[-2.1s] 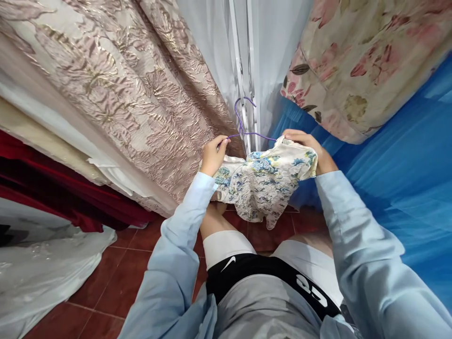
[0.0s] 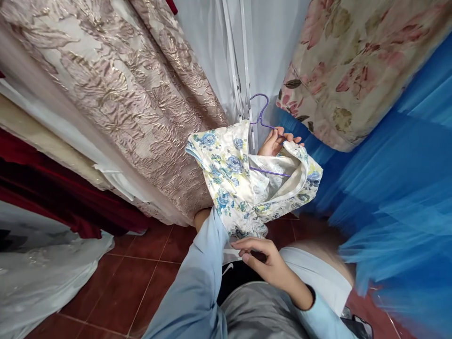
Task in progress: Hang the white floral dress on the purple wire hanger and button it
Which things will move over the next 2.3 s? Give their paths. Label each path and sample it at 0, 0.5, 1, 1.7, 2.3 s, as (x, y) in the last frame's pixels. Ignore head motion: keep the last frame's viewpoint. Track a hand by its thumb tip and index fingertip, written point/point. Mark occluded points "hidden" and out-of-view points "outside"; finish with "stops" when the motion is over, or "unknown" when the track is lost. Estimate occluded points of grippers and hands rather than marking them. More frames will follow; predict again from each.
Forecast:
white floral dress: (244, 188) (236, 194) (243, 195) (262, 184) (264, 185)
purple wire hanger: (259, 127) (256, 132) (253, 137) stops
right hand: (241, 257)/(233, 250) (265, 217)/(265, 224) (250, 214)/(262, 227) (261, 225)/(262, 228) (267, 218)/(266, 212)

